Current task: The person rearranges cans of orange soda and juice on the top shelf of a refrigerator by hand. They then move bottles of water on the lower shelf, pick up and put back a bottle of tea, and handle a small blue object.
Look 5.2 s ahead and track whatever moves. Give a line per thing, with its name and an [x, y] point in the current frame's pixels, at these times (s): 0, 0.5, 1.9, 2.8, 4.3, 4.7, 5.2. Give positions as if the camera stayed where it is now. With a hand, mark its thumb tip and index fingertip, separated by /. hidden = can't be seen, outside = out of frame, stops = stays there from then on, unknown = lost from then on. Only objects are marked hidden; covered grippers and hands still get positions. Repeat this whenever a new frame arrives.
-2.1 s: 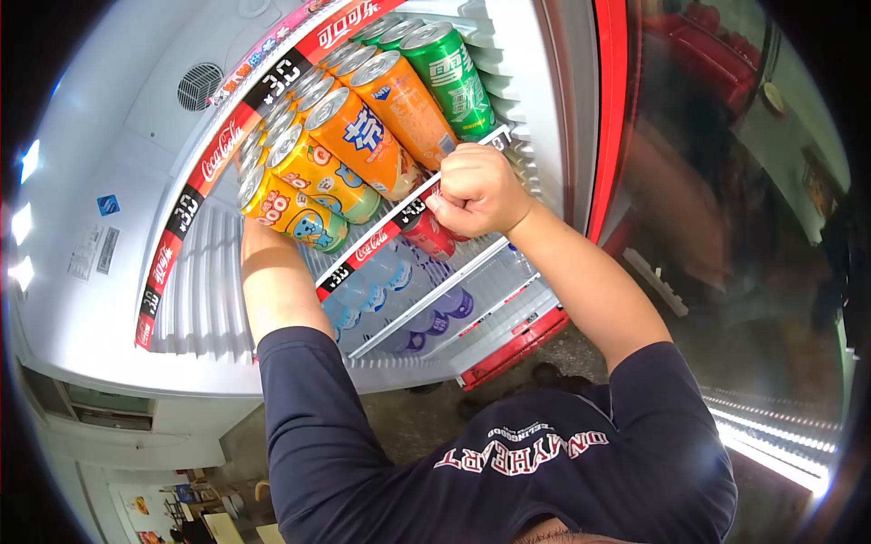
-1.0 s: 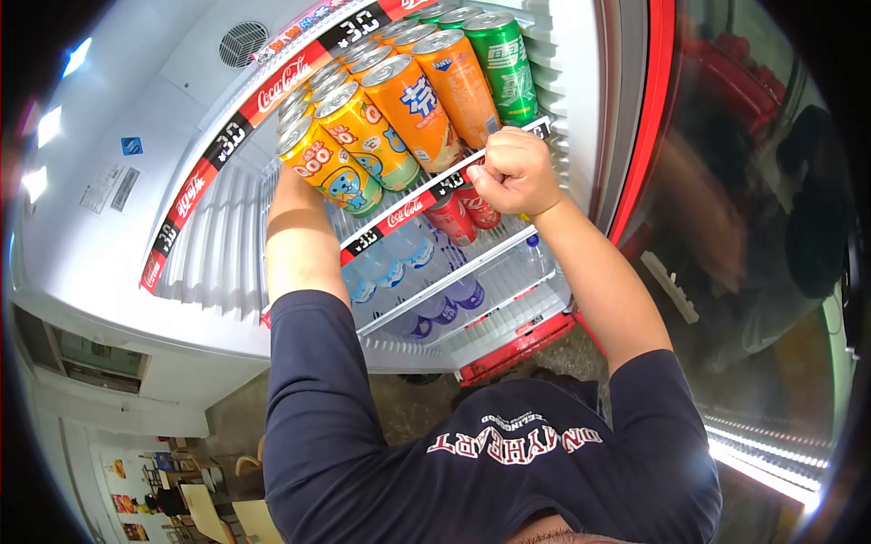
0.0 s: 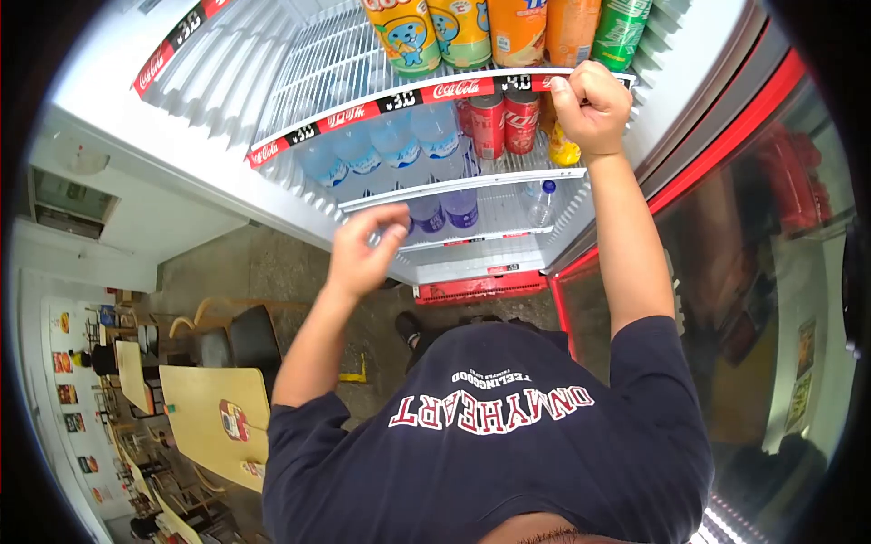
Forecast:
clear water bottle with blue label: [435, 132] [435, 132] [437, 134] [439, 139] [276, 127] [289, 78] [276, 65]
clear water bottle with blue label: hidden hidden hidden hidden [402, 128] [381, 174] [176, 182]
left hand: [401, 231]/[403, 214] [416, 318]/[417, 307] [311, 159]/[300, 142] [338, 209]/[327, 183] [279, 160]/[261, 99] [287, 114]/[291, 60] [291, 104]/[293, 70]
right hand: [551, 80]/[579, 103] [508, 143]/[514, 140] [429, 133]/[451, 127] [427, 136]/[451, 123] [423, 124]/[437, 102] [441, 163]/[460, 134] [294, 161]/[289, 112]

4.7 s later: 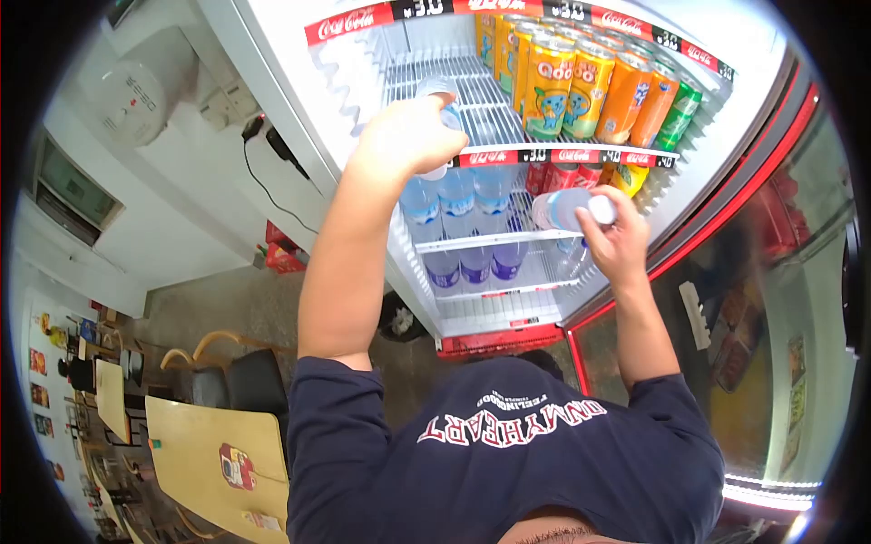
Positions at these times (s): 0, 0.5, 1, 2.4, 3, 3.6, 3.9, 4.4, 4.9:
clear water bottle with blue label: [440, 106] [404, 89] [403, 80] [397, 68] [401, 71] [401, 62] stops
clear water bottle with blue label: [569, 209] [523, 144] [445, 90] [442, 63] stops
clear water bottle with blue label: hidden hidden hidden hidden [531, 176] [547, 211] [451, 129] [402, 108] [409, 113]
left hand: [452, 138]/[448, 90] [424, 132]/[424, 99] [425, 124]/[426, 95] [418, 87]/[416, 85] [437, 91]/[436, 71] [503, 275]/[501, 246] [470, 205]/[424, 140] [417, 183]/[395, 117] [438, 144]/[429, 115]
right hand: [576, 210]/[592, 190] [531, 180]/[575, 143] [450, 136]/[445, 109] [510, 149]/[516, 135] [526, 181]/[536, 163] [616, 213]/[638, 191] [470, 166]/[493, 147] [412, 173]/[402, 141] [513, 218]/[509, 203]

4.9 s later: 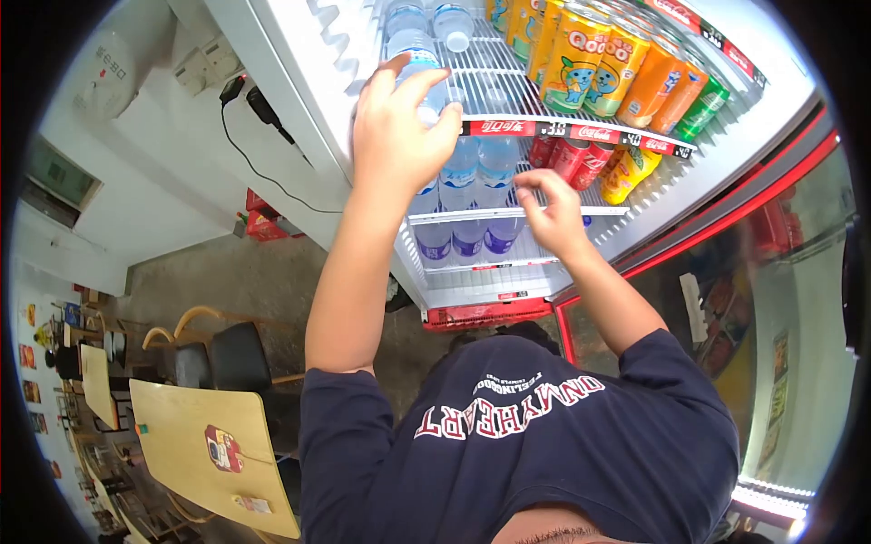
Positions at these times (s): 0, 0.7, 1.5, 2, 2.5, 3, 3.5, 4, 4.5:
clear water bottle with blue label: [418, 71] [416, 63] [420, 68] [417, 67] [427, 78] [434, 66] [438, 56] [431, 46] [430, 51]
clear water bottle with blue label: hidden hidden [542, 151] [569, 182] [616, 120] [499, 75] stops
left hand: [450, 108]/[442, 74] [440, 113]/[441, 83] [449, 116]/[433, 73] [436, 118]/[418, 101] [436, 124]/[419, 109] [458, 141]/[449, 136] [467, 108]/[462, 99] [430, 92]/[434, 73] [436, 93]/[432, 80]
right hand: [522, 194]/[519, 178] [525, 89]/[528, 84] [538, 154]/[550, 139] [594, 174]/[607, 159] [691, 155]/[732, 129] [501, 130]/[510, 111] [494, 137]/[509, 117] [460, 125]/[470, 100] [496, 127]/[506, 106]

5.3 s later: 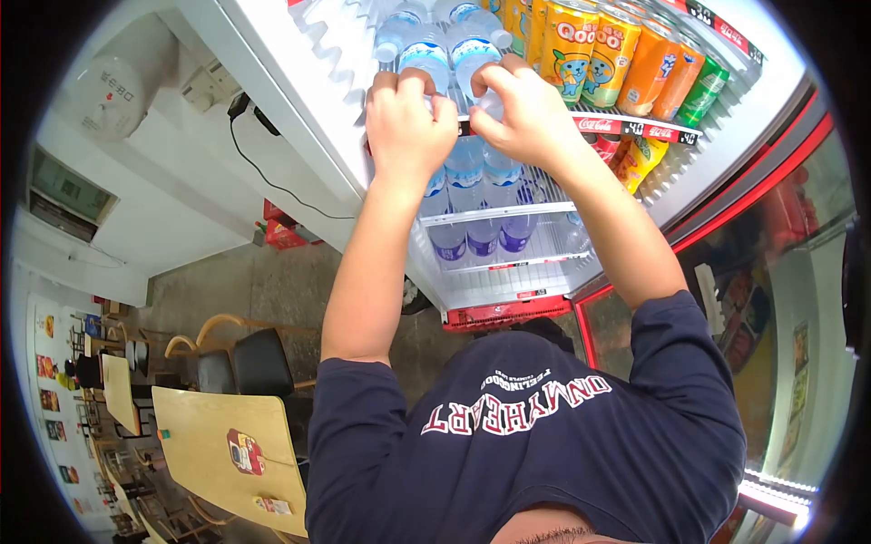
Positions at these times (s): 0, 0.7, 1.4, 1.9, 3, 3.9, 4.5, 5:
left hand: [434, 98]/[430, 85] [486, 162]/[487, 105] [540, 313]/[544, 307] [519, 330]/[520, 318] [552, 124]/[544, 125] [555, 138]/[544, 130] [563, 164]/[538, 142] [578, 242]/[565, 205]
right hand: [473, 113]/[479, 89] [517, 263]/[517, 234] [546, 312]/[543, 304] [545, 327]/[545, 320] [561, 343]/[560, 337] [602, 257]/[609, 234] [653, 139]/[666, 138] [643, 170]/[662, 161]

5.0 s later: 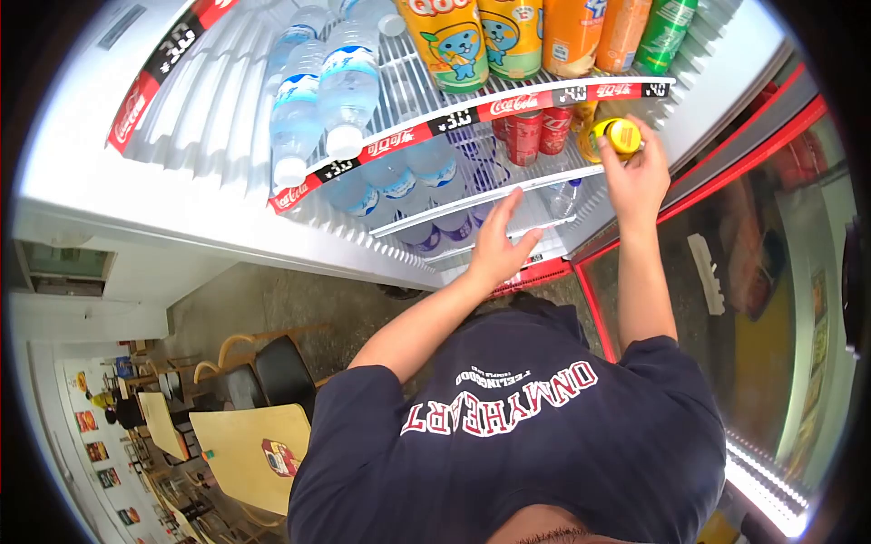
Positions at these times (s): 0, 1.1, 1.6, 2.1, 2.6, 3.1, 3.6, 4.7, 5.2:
yellow tea bottle: [611, 139] [536, 251] [528, 260] [523, 240] [526, 226] [522, 187] hidden [510, 184] [510, 184]
yellow tea bottle: [584, 114] [583, 115] [609, 116] [624, 237] [544, 204] [548, 182] hidden [538, 177] [538, 177]
left hand: [537, 231]/[518, 190] [553, 259]/[549, 261] [540, 261]/[539, 269] [530, 230]/[538, 239] [529, 219]/[535, 228] [510, 181]/[515, 180] [516, 154]/[523, 150] [466, 266]/[466, 269] [527, 249]/[530, 246]
right hand: [602, 138]/[627, 122] [576, 85]/[587, 66] [593, 113]/[617, 101] [629, 273]/[658, 249] [542, 214]/[549, 199] [526, 185]/[529, 168] [528, 175]/[526, 158] [561, 78]/[566, 57] [597, 108]/[616, 97]

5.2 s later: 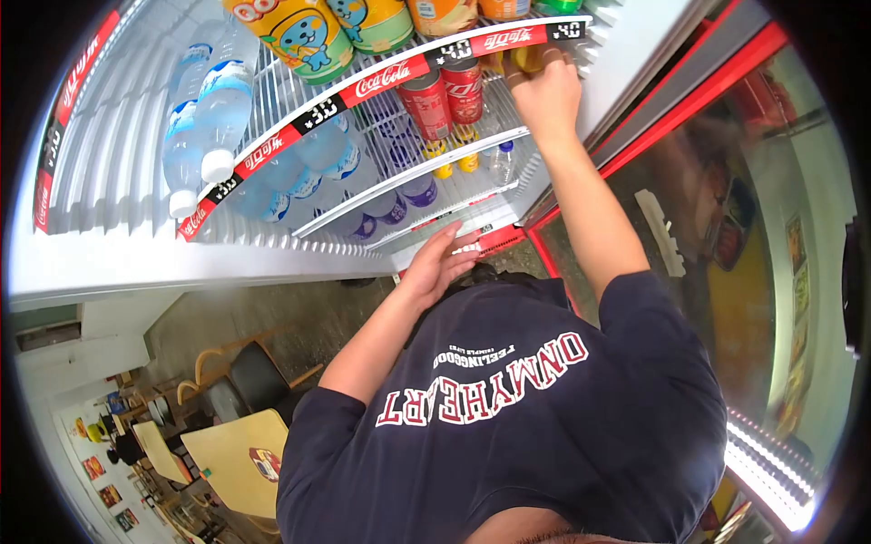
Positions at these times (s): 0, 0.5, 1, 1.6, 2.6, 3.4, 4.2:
yellow tea bottle: [523, 61] [512, 166] [422, 252] [423, 253] [452, 195] [453, 177] [441, 183]
left hand: [448, 227]/[458, 222] [514, 175]/[528, 179] [417, 263]/[432, 259] [418, 256]/[433, 259] [453, 187]/[460, 194] [443, 167]/[454, 171] [418, 211]/[429, 212]
right hand: [506, 64]/[528, 48] [538, 176]/[543, 167] [478, 25]/[484, 14] [477, 31]/[489, 18] [488, 188]/[493, 170] [471, 178]/[477, 161] [456, 214]/[452, 204]

